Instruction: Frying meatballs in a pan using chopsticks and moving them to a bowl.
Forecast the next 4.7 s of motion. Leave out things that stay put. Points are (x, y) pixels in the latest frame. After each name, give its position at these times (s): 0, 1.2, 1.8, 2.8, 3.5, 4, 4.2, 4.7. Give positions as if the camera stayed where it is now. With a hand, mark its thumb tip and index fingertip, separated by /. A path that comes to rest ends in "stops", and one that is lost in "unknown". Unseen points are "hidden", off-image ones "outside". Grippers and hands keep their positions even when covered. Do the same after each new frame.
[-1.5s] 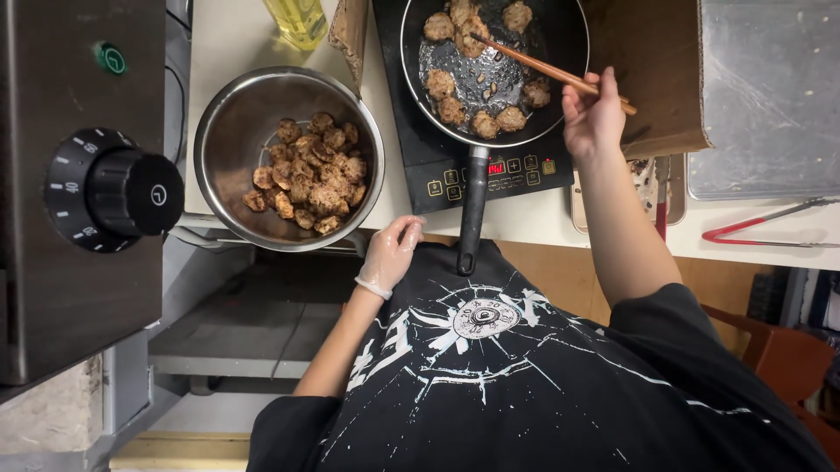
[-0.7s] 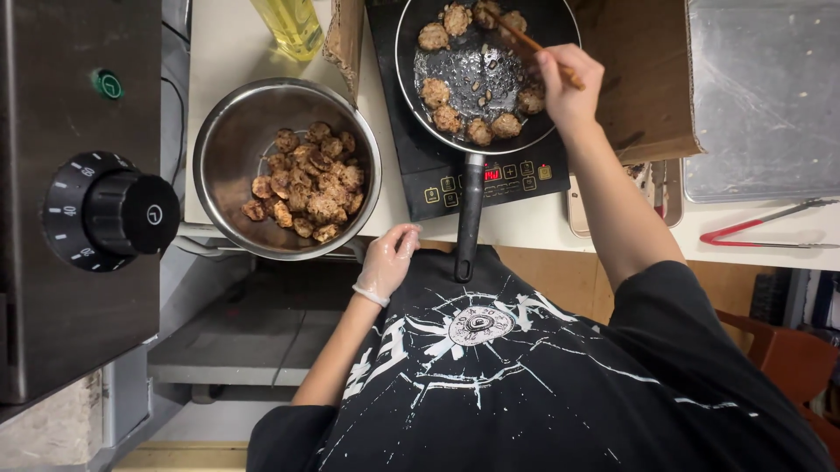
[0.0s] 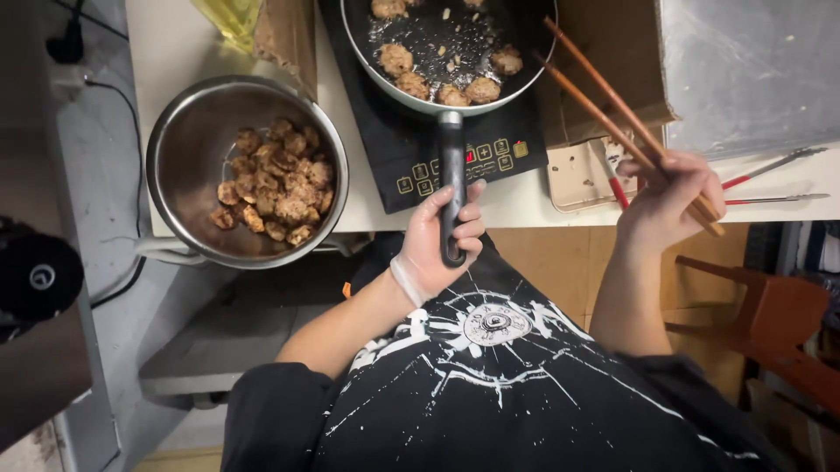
pair of wooden chopsticks: (630, 131) (612, 127) (616, 129) (614, 196) (645, 218) (646, 214) (635, 212) (620, 205)
black frying pan: (449, 13) (447, 9) (446, 34) outside outside outside stops
left hand: (448, 190)/(480, 191) (435, 196)/(457, 204) (437, 231)/(440, 226) (405, 177)/(400, 183) (419, 171)/(411, 182) (413, 267)/(417, 275) (418, 322)/(421, 327) (406, 220)/(433, 213)
right hand: (701, 170)/(667, 163) (679, 158)/(647, 155) (680, 162)/(653, 159) (676, 218)/(646, 215) (700, 231)/(671, 229) (698, 221)/(670, 219) (686, 216)/(662, 214) (672, 205)/(649, 206)

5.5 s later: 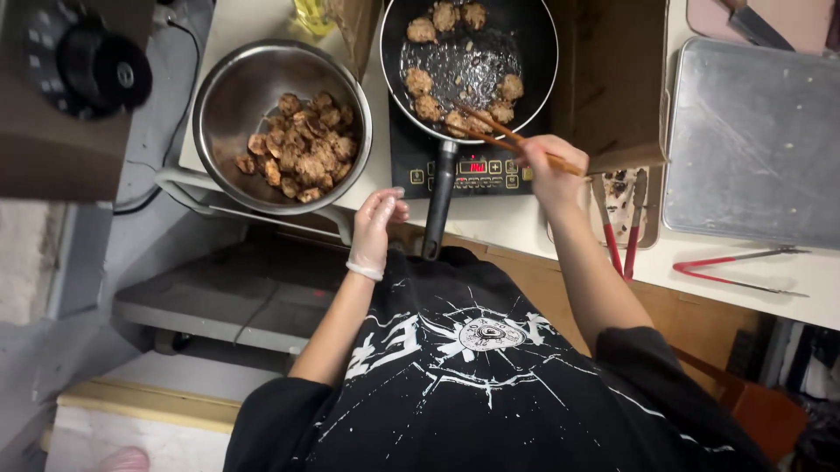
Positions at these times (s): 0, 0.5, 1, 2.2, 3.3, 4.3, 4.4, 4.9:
pair of wooden chopsticks: (517, 142) (486, 145) (481, 101) (507, 119) (572, 103) (547, 85) (548, 74) (569, 76)
browned meatball: (427, 108) (427, 108) (412, 97) (448, 108) (431, 80) stops
browned meatball: (511, 87) (511, 87) (511, 87) (511, 87) (522, 68) (532, 25) (529, 19) outside
left hand: (390, 198)/(401, 193) (389, 181)/(399, 175) (384, 185)/(394, 178) (389, 196)/(398, 189) (430, 178)/(453, 203) stops
right hand: (530, 146)/(524, 148) (487, 167)/(490, 160) (520, 95)/(505, 108) (532, 107)/(521, 119) (597, 103)/(583, 111) (542, 102)/(548, 96) (558, 83)/(555, 85) (584, 76)/(576, 79)

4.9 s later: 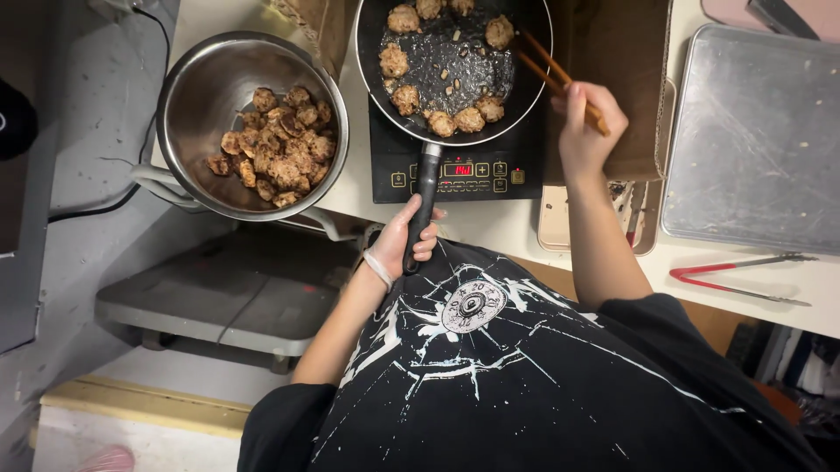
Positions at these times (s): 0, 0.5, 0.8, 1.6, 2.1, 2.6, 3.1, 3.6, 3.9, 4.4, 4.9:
pair of wooden chopsticks: (562, 84) (562, 89) (549, 128) (544, 101) (566, 105) (549, 122) (564, 116) (526, 134) (546, 126) (546, 100) (572, 78)
browned meatball: (469, 119) (469, 119) (469, 119) (469, 119) (469, 119) (469, 119) (469, 119) (472, 115) (498, 95) (500, 76) (502, 62)
browned meatball: (490, 108) (490, 108) (490, 108) (505, 81) (507, 35) stops
right hand: (577, 85)/(569, 87) (572, 82)/(564, 88) (535, 137)/(546, 131) (558, 101)/(558, 116) (577, 94)/(570, 103) (548, 116)/(549, 121) (570, 107)/(566, 116) (517, 150)/(524, 140) (534, 141)/(544, 132) (555, 95)/(552, 99) (589, 59)/(578, 71)

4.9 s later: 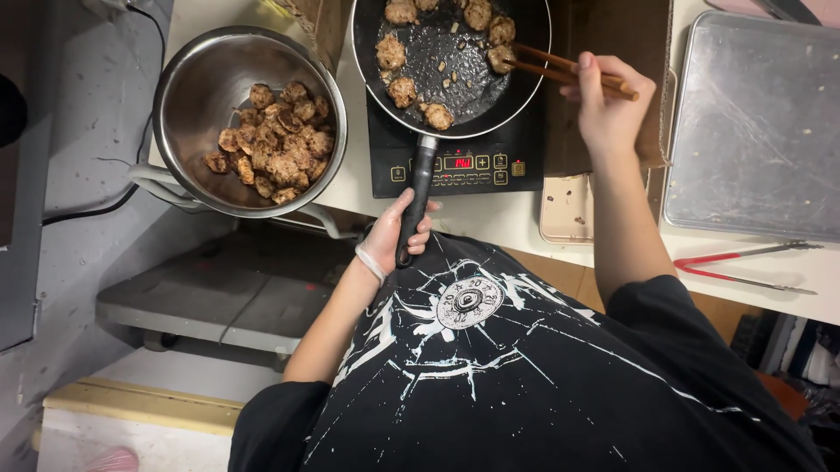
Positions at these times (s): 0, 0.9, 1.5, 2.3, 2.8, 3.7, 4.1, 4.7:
pair of wooden chopsticks: (570, 72) (487, 130) (504, 114) (537, 84) (505, 98) (441, 52) (465, 13) (466, 42)
browned meatball: (438, 117) (422, 102) (423, 86) (419, 122) stops
browned meatball: (500, 59) (499, 78) stops
browned meatball: (400, 12) (400, 12) (400, 12) (400, 12) (400, 12) (400, 12) (400, 13) (387, 25)
right hand: (586, 53)/(576, 65) (493, 155)/(496, 144) (513, 126)/(515, 126) (570, 63)/(555, 81) (527, 89)/(517, 97) (437, 83)/(444, 68) outside/(470, 15) (473, 42)/(473, 43)

